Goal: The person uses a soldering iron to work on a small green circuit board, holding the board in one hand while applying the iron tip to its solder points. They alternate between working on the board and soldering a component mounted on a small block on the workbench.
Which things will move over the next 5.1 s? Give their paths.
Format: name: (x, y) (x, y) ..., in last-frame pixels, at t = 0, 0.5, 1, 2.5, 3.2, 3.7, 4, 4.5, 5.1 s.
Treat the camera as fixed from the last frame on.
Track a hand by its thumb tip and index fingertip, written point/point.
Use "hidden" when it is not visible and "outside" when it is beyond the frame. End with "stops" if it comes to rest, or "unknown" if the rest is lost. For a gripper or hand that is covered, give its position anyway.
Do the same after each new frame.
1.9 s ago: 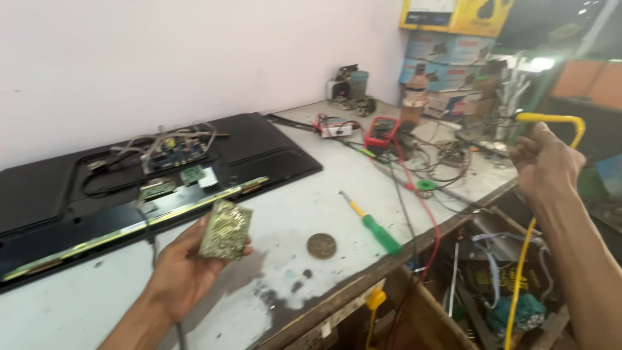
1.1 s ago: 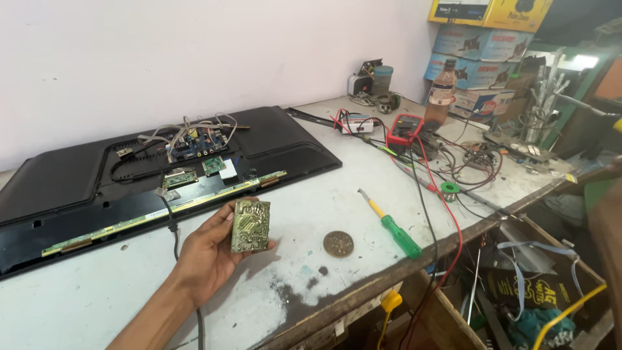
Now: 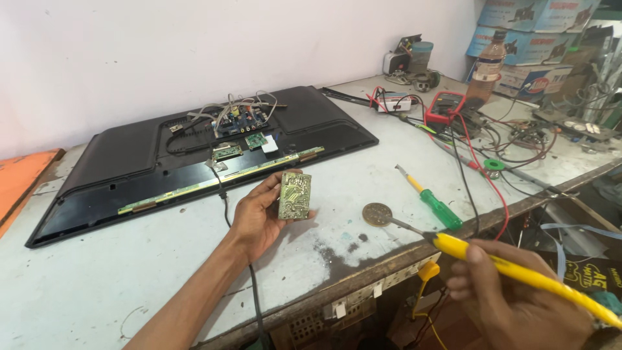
small green circuit board: (294, 195) (275, 197) (255, 192) (254, 192) (252, 188) (258, 187) stops
yellow soldering iron: (462, 249) (428, 245) (321, 270) (295, 264) (293, 256) (301, 252) (309, 250) (314, 244) (317, 241)
left hand: (277, 182)/(301, 173) (257, 181)/(280, 172) (237, 179)/(260, 168) (237, 179)/(257, 170) (234, 175)/(256, 167) (241, 177)/(260, 169) (245, 179)/(262, 170) (248, 178)/(264, 169) (243, 179)/(266, 165)
right hand: (479, 253)/(479, 246) (450, 256)/(454, 250) (338, 292)/(342, 272) (304, 282)/(314, 261) (300, 269)/(313, 265) (314, 252)/(316, 256) (327, 254)/(330, 263) (330, 244)/(328, 251) (336, 240)/(332, 251)

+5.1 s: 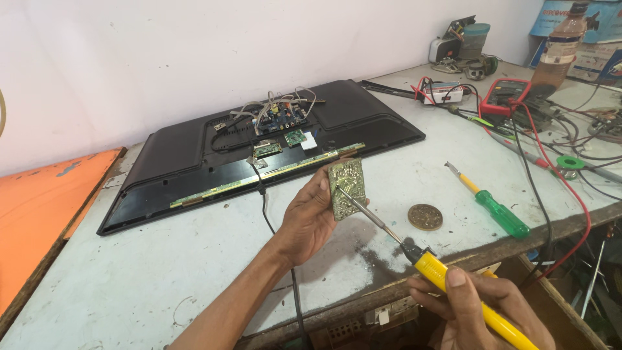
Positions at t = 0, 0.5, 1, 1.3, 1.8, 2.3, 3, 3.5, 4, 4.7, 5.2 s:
small green circuit board: (347, 189) (345, 189) (344, 189) (332, 183) (333, 186) (336, 188) (335, 192) (336, 194) (337, 195) (336, 199) (331, 199)
yellow soldering iron: (431, 267) (431, 268) (439, 266) (485, 292) (522, 323) (510, 315) (441, 288) (422, 268) (425, 262) (465, 228) (455, 257)
left hand: (324, 180)/(350, 161) (318, 177)/(350, 165) (317, 173)/(350, 170) (303, 166)/(339, 166) (306, 167)/(340, 166) (310, 167)/(343, 173) (312, 170)/(338, 175) (314, 170)/(342, 172) (314, 171)/(342, 172) (315, 172)/(343, 181) (315, 195)/(338, 185)
right hand: (463, 269)/(454, 284) (459, 268)/(458, 280) (471, 266)/(467, 281) (508, 280)/(489, 290) (517, 283)/(498, 298) (524, 287)/(509, 299) (464, 292)/(465, 279) (442, 282)/(451, 269) (446, 281)/(454, 268) (496, 239)/(483, 230) (476, 268)/(476, 263)

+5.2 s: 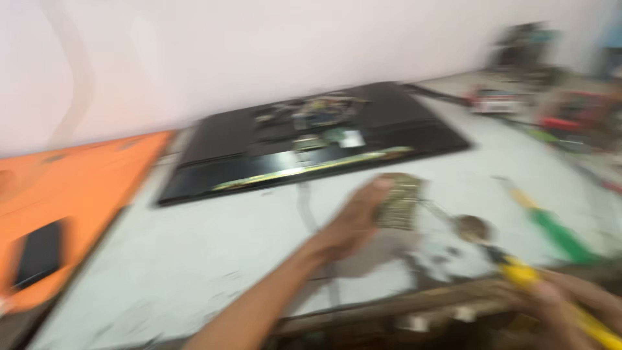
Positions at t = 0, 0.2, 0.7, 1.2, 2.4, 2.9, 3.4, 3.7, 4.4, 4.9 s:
small green circuit board: (399, 201) (411, 213) (427, 222) (435, 216) (428, 218) stops
yellow soldering iron: (518, 272) (526, 286) (547, 321) (538, 332) (537, 334) (536, 330) (528, 333) (532, 337) (530, 333) (526, 329)
left hand: (387, 196)/(406, 189) (390, 198)/(406, 192) (412, 249)/(418, 174) (418, 260)/(421, 174) (410, 260)/(414, 177) (409, 260)/(414, 179) (406, 259)/(411, 175) (401, 260)/(409, 176) stops

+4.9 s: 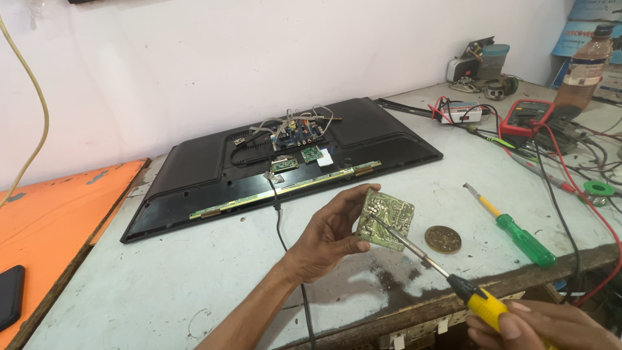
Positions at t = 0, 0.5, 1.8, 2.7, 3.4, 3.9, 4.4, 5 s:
small green circuit board: (386, 220) (386, 221) (384, 219) (362, 215) (367, 235) (363, 236) stops
yellow soldering iron: (483, 304) (480, 305) (484, 305) (555, 305) (467, 310) (440, 300) (435, 300) (436, 296)
left hand: (369, 251)/(374, 190) (370, 250)/(375, 192) (368, 250)/(373, 188) (353, 234)/(368, 195) (362, 252)/(371, 218) (358, 250)/(377, 211) stops
right hand: (519, 303)/(501, 311) (502, 313)/(494, 309) (507, 309)/(507, 301) (579, 308)/(558, 304) (493, 314)/(491, 315) (458, 311)/(459, 307) (451, 313)/(456, 306) (451, 313)/(458, 306)

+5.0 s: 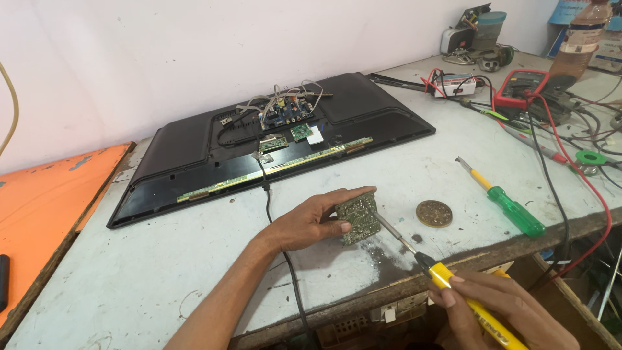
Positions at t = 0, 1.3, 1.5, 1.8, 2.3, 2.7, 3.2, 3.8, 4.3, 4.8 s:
small green circuit board: (359, 218) (354, 221) (353, 221) (352, 221) (346, 208) (350, 212) (350, 211) (347, 212) (343, 199) (348, 212)
yellow soldering iron: (440, 275) (463, 250) (463, 252) (455, 259) (495, 269) (451, 272) (437, 261) (427, 263) (466, 269) (435, 269)
left hand: (354, 234)/(373, 190) (349, 236)/(369, 192) (349, 236)/(369, 191) (350, 233)/(367, 185) (344, 223)/(360, 183) (345, 228)/(362, 188) (345, 227)/(362, 187) (343, 228)/(360, 188) (340, 216)/(353, 180) (346, 227)/(362, 187)
right hand: (456, 293)/(464, 285) (480, 265)/(474, 257) (479, 270)/(474, 262) (475, 278)/(474, 269) (509, 282)/(514, 270) (467, 294)/(470, 277) (446, 270)/(451, 266) (432, 276)/(438, 269) (468, 281)/(473, 275) (440, 283)/(447, 274)

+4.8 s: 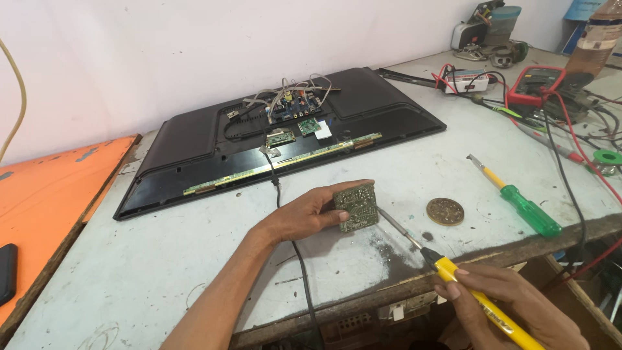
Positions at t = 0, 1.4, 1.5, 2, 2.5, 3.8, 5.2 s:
yellow soldering iron: (446, 268) (438, 263) (437, 265) (442, 267) (457, 290) (435, 258) (441, 249)
left hand: (353, 222)/(370, 182) (350, 225)/(369, 184) (349, 226)/(370, 184) (350, 210)/(367, 169) (350, 211)/(366, 180) stops
right hand: (452, 283)/(459, 274) (445, 280)/(450, 270) (443, 285)/(447, 274) (455, 289)/(462, 278) (463, 293)/(469, 283) (440, 274)/(446, 266) (449, 258)/(450, 251)

